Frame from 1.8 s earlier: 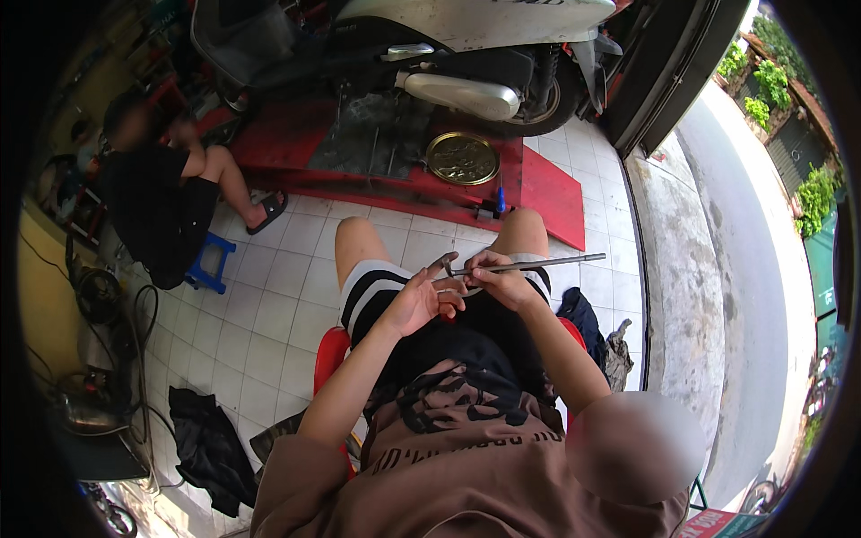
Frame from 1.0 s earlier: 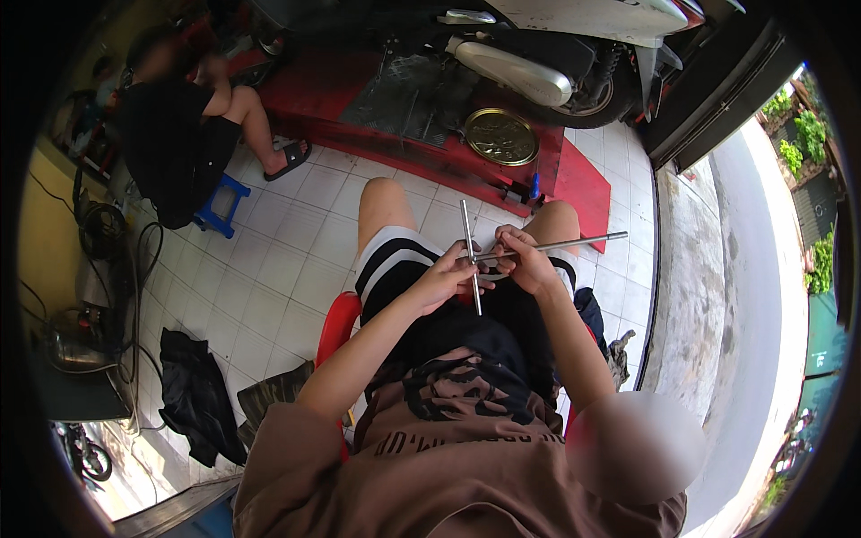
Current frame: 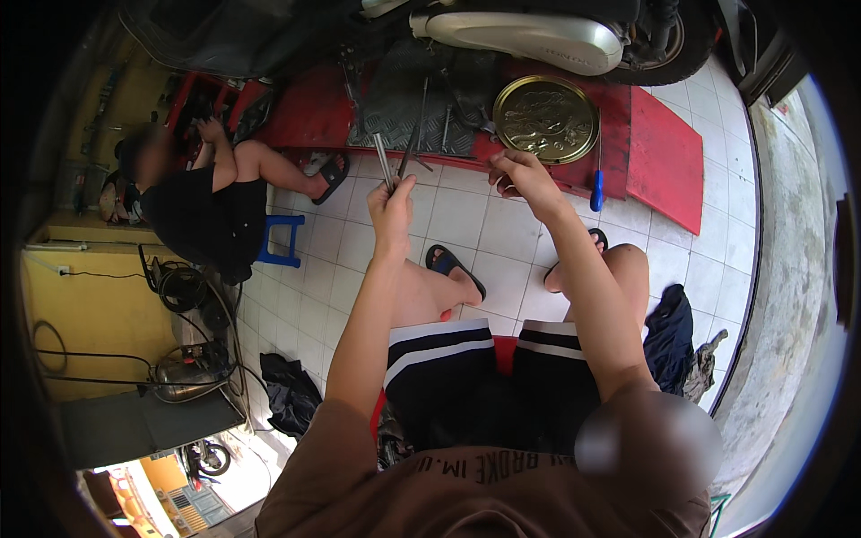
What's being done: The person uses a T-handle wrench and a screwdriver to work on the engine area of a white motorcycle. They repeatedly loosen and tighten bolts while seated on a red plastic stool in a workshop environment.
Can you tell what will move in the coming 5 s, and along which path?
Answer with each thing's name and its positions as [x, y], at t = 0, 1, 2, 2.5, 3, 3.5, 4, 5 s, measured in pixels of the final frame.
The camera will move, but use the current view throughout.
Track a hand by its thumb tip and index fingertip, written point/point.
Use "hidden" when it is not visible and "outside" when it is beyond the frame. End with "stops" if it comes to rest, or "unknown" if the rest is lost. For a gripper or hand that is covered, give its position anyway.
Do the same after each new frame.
steel T-handle wrench: [410, 144] [429, 129] [448, 133] stops
blue-handled screwdriver: [599, 163] [599, 163] [620, 163] [591, 162] [579, 159] [580, 156] [579, 158] [657, 136]
small dark screw: hidden hidden hidden [480, 109] [484, 99] [487, 98] [489, 101] [634, 36]
left hand: [411, 179]/[401, 190] [450, 161]/[445, 156] [549, 135]/[552, 133] [479, 111]/[483, 109] [480, 100]/[485, 99] [478, 100]/[486, 98] [483, 103]/[492, 101] [632, 36]/[634, 37]
right hand: [494, 155]/[491, 170] [523, 188]/[525, 188] [620, 182]/[622, 178] [611, 196]/[612, 176] [604, 188]/[602, 169] [601, 181]/[601, 160] [608, 185]/[617, 175] [660, 168]/[674, 178]

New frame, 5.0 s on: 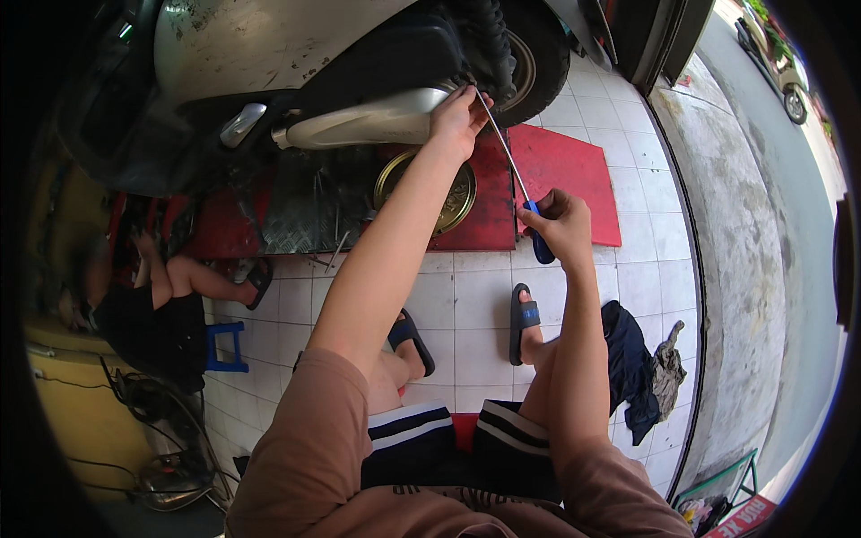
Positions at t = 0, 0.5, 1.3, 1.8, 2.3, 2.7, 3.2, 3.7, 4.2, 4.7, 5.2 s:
blue-handled screwdriver: [518, 179] [510, 179] [480, 180] [462, 183] [461, 175] [471, 177] [475, 174] [474, 175] [466, 175] [469, 172] [476, 177]
left hand: [471, 86]/[475, 86] [470, 88]/[474, 86] [442, 247]/[475, 274] [479, 273]/[449, 273] [488, 267]/[466, 241] [482, 268]/[488, 249] [489, 264]/[471, 241] [499, 264]/[481, 253] [488, 261]/[467, 265] [486, 261]/[490, 269] [504, 264]/[477, 251]
right hand: [524, 212]/[543, 216] [514, 211]/[533, 215] [493, 198]/[471, 203] [480, 197]/[461, 207] [492, 198]/[469, 174] [495, 198]/[481, 194] [509, 191]/[483, 188] [505, 187]/[472, 191] [490, 196]/[472, 205] [498, 201]/[465, 199] [494, 192]/[474, 209]

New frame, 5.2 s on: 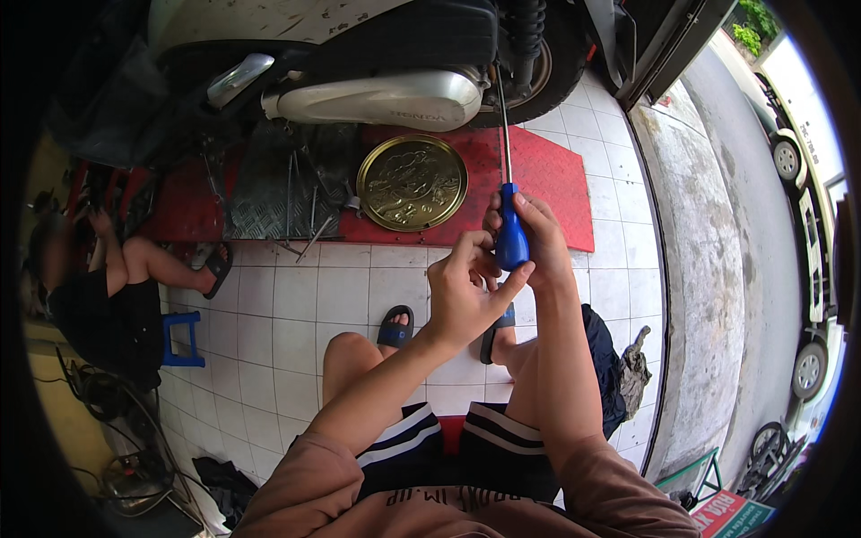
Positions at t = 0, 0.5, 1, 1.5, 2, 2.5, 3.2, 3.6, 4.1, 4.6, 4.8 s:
left hand: [526, 265]/[498, 250] [513, 265]/[490, 265] [522, 264]/[497, 238] [528, 266]/[507, 236] [518, 260]/[513, 235] [514, 263]/[523, 254] [509, 259]/[483, 241] [523, 260]/[506, 233] [517, 272]/[526, 246] [511, 269]/[528, 248] [520, 258]/[506, 236]
right hand: [521, 189]/[495, 204] [510, 194]/[501, 208] [535, 191]/[497, 188] [532, 193]/[494, 185] [526, 192]/[500, 192] [528, 191]/[505, 196] [512, 186]/[488, 193] [531, 187]/[498, 186] [523, 190]/[498, 192] [527, 188]/[494, 187] [529, 185]/[490, 178]

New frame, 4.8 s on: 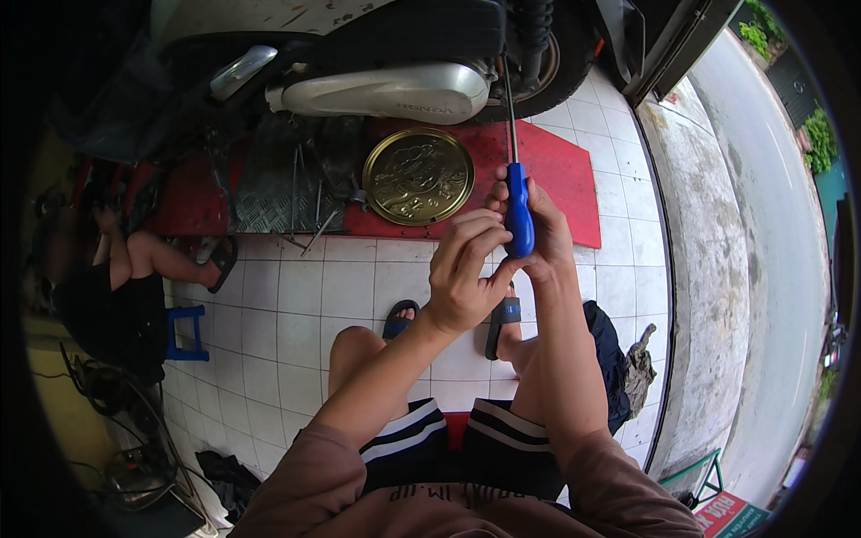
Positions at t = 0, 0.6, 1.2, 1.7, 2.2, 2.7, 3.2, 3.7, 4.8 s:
left hand: [528, 253]/[514, 230] [518, 254]/[523, 229] [522, 257]/[531, 238] [524, 253]/[536, 235] [527, 246]/[505, 255] [494, 231]/[531, 264] [517, 248]/[493, 255] [538, 260]/[525, 275] [499, 226]/[518, 257]
right hand: [538, 178]/[498, 172] [532, 182]/[503, 180] [528, 179]/[499, 179] [530, 177]/[502, 184] [532, 172]/[495, 175] [533, 167]/[497, 174] [512, 179]/[490, 187] [540, 169]/[506, 179] [519, 184]/[495, 188]

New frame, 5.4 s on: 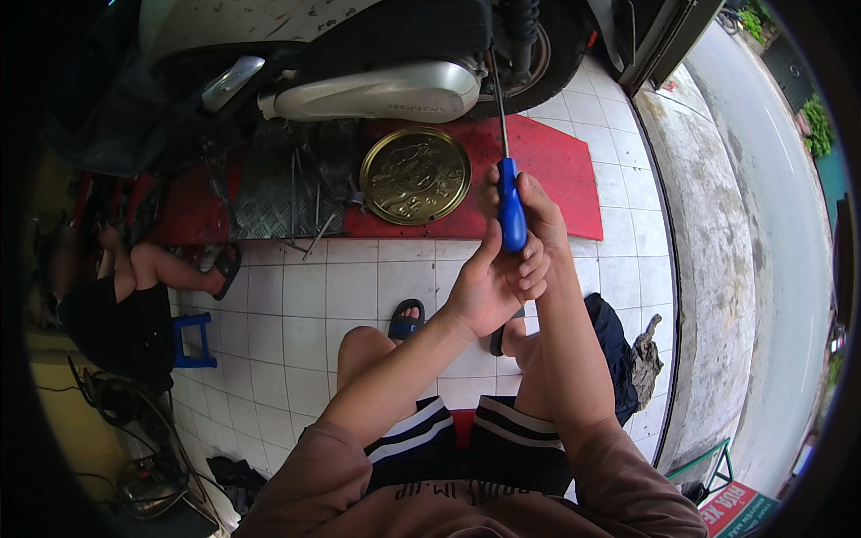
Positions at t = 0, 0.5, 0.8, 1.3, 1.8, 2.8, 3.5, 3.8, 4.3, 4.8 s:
blue-handled screwdriver: [506, 153] [501, 154] [502, 155] [514, 152] [505, 152] [509, 153] [515, 156] [522, 188] [519, 198] [523, 224]
left hand: [489, 216]/[522, 256] [523, 234]/[501, 248] [523, 239]/[488, 250] [502, 227]/[551, 253] [523, 236]/[517, 242] [490, 213]/[539, 243] [504, 220]/[531, 246] [539, 330]/[536, 292] [453, 240]/[445, 238] [432, 214]/[423, 210]
right hand: [527, 174]/[492, 176] [516, 168]/[486, 175] [513, 168]/[489, 180] [538, 162]/[501, 169] [524, 163]/[496, 176] [528, 163]/[497, 173] [536, 166]/[501, 163] [532, 199]/[515, 214] [529, 213]/[527, 222] [538, 232]/[537, 243]

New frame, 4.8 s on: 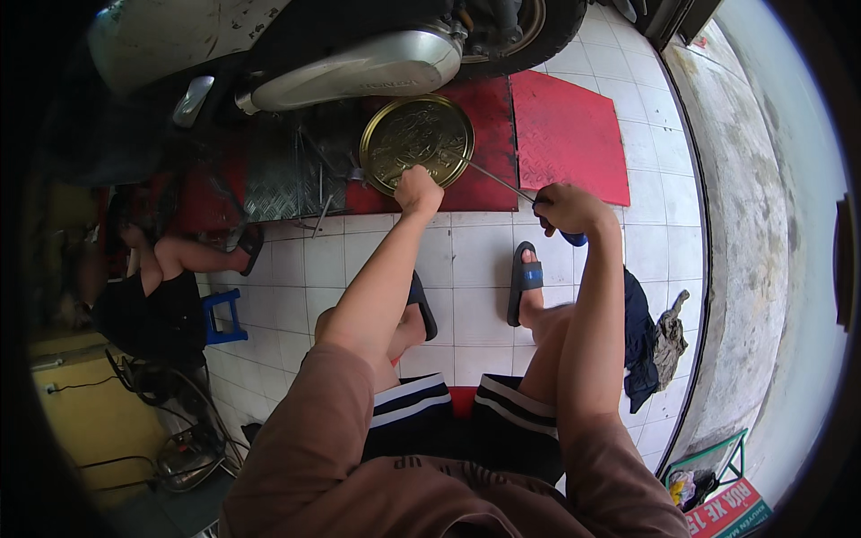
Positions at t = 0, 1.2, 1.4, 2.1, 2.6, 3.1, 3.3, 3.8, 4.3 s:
blue-handled screwdriver: [526, 198] [470, 176] [474, 176] [508, 160] [524, 170] [478, 180] [474, 172] [473, 174] [452, 179]
small dark screw: hidden [364, 151] [378, 143] hidden hidden [383, 159] [372, 147] [368, 151] [343, 135]
left hand: [435, 185]/[427, 182] [357, 156]/[362, 141] [368, 148]/[375, 137] [422, 172]/[422, 166] [447, 151]/[447, 146] [382, 161]/[388, 152] [367, 151]/[376, 142] [367, 154]/[375, 146] [339, 141]/[349, 134]
right hand: [541, 207]/[543, 218] [513, 197]/[507, 195] [513, 197]/[509, 195] [529, 175]/[533, 180] [544, 187]/[543, 185] [522, 195]/[515, 187] [517, 192]/[508, 187] [514, 193]/[510, 192] [498, 214]/[489, 204]

